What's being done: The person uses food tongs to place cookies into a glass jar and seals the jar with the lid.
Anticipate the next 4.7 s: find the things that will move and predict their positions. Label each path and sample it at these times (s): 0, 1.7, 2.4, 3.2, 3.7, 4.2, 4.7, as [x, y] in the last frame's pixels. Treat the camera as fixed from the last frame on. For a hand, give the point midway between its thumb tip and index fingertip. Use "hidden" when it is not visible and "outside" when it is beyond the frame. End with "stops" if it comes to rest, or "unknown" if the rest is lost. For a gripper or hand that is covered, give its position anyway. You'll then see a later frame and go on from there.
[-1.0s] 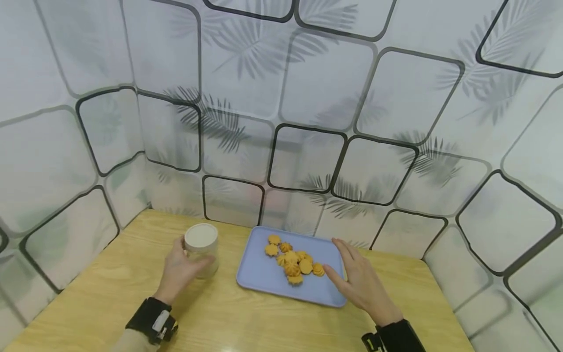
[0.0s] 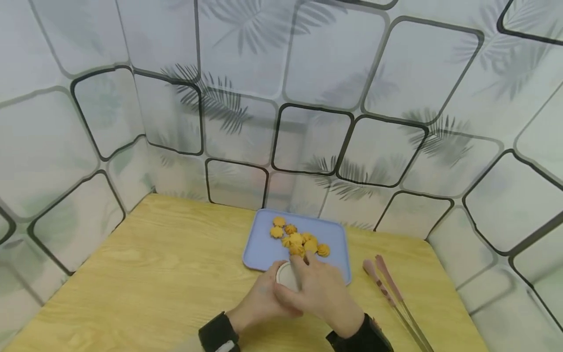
round white jar lid: [289, 277] [294, 277] [347, 303] [344, 312] stops
pink food tongs: [393, 296] [393, 296] [393, 296] [393, 296] [371, 276] [327, 260] [332, 263]
right hand: [283, 272] [288, 277] [338, 296] [361, 282] [384, 291] [347, 272] [351, 276]

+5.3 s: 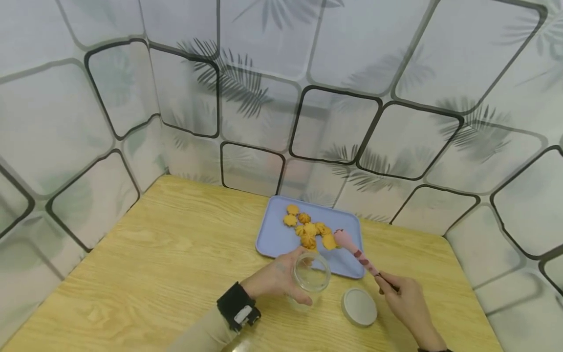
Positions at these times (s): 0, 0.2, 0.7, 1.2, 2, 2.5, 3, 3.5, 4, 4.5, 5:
pink food tongs: [365, 263] [369, 267] [355, 288] [354, 290] [342, 259] [339, 258] [338, 255] [321, 249] [323, 248] [345, 265] [346, 292]
golden cookie: [329, 242] [329, 243] [311, 267] [310, 271] hidden hidden hidden hidden hidden hidden hidden
golden cookie: [307, 240] [307, 240] [307, 240] [307, 240] [307, 240] [307, 240] [307, 240] [307, 240] [299, 232] [316, 237] [311, 262]
right hand: [374, 275] [379, 285] [373, 306] [372, 309] [355, 273] [354, 272] [348, 268] [334, 261] [337, 262] [361, 283] [361, 309]

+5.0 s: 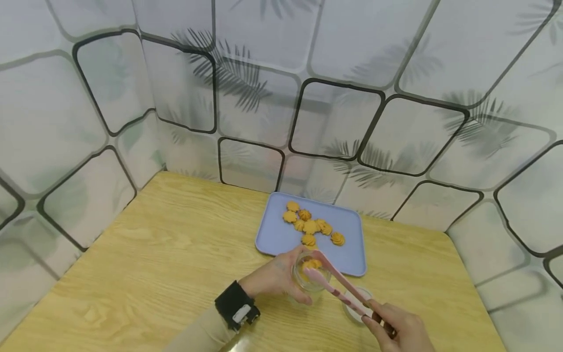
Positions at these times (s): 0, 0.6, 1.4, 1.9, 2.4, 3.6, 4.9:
pink food tongs: [347, 291] [346, 291] [336, 242] [330, 239] [335, 242] [346, 260] [345, 293]
golden cookie: [310, 227] [310, 227] [310, 227] [310, 227] [313, 227] [320, 240] [305, 269]
right hand: [362, 309] [363, 310] [347, 253] [343, 252] [345, 256] [355, 275] [357, 313]

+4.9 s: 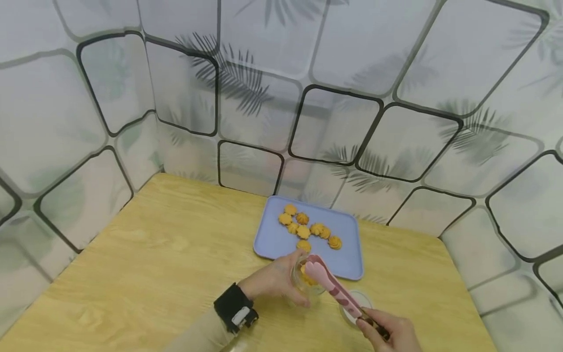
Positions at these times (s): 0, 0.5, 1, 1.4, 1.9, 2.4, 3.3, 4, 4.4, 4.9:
pink food tongs: [343, 295] [348, 286] [330, 264] [326, 261] [329, 264] [344, 267] [344, 295] [343, 298] [343, 297] [366, 264]
golden cookie: [304, 245] [304, 245] [304, 245] [304, 245] [307, 246] [322, 242] [310, 268] [309, 270] hidden hidden
right hand: [356, 316] [357, 303] [340, 283] [336, 281] [340, 285] [355, 286] [362, 318] [362, 322] [361, 320] [375, 279]

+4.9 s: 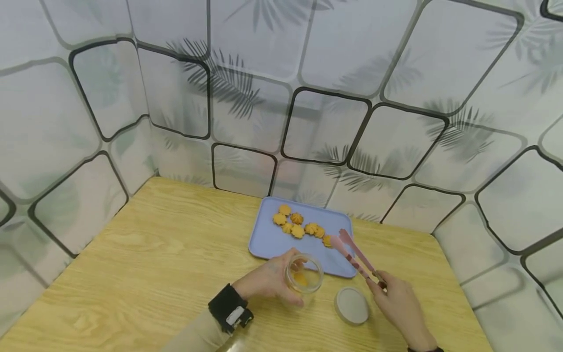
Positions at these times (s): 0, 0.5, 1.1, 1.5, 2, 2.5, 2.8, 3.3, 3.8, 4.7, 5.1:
pink food tongs: [359, 261] [346, 257] [348, 259] [354, 271] [342, 292] [340, 291] [338, 293] [346, 269] [317, 242] [322, 246] [338, 261]
golden cookie: [328, 241] [328, 241] [328, 240] [321, 241] [305, 265] [303, 266] [302, 268] hidden hidden hidden hidden
right hand: [368, 276] [358, 271] [358, 278] [364, 289] [360, 314] [357, 313] [356, 314] [355, 288] [330, 257] [334, 266] [346, 278]

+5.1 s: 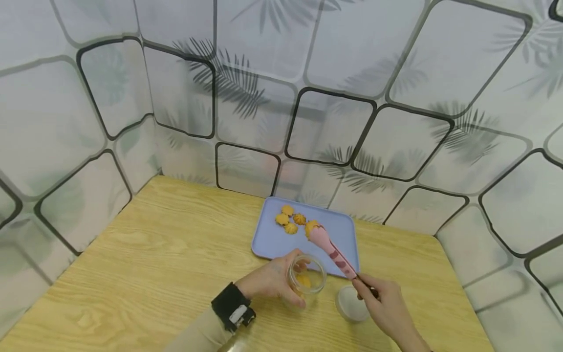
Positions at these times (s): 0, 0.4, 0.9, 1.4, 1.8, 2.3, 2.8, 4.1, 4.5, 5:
pink food tongs: [341, 262] [346, 286] [342, 294] [340, 294] [350, 264] [330, 237] [328, 235] [340, 292] [344, 287] [346, 247]
golden cookie: [311, 229] [310, 255] [307, 265] hidden hidden hidden hidden hidden hidden hidden
golden cookie: [312, 226] [312, 226] [312, 226] [312, 226] [312, 226] [312, 226] [314, 222] [310, 270] hidden hidden
right hand: [350, 279] [360, 305] [358, 317] [357, 316] [359, 279] [342, 250] [341, 248] [358, 313] [362, 305] [358, 262]

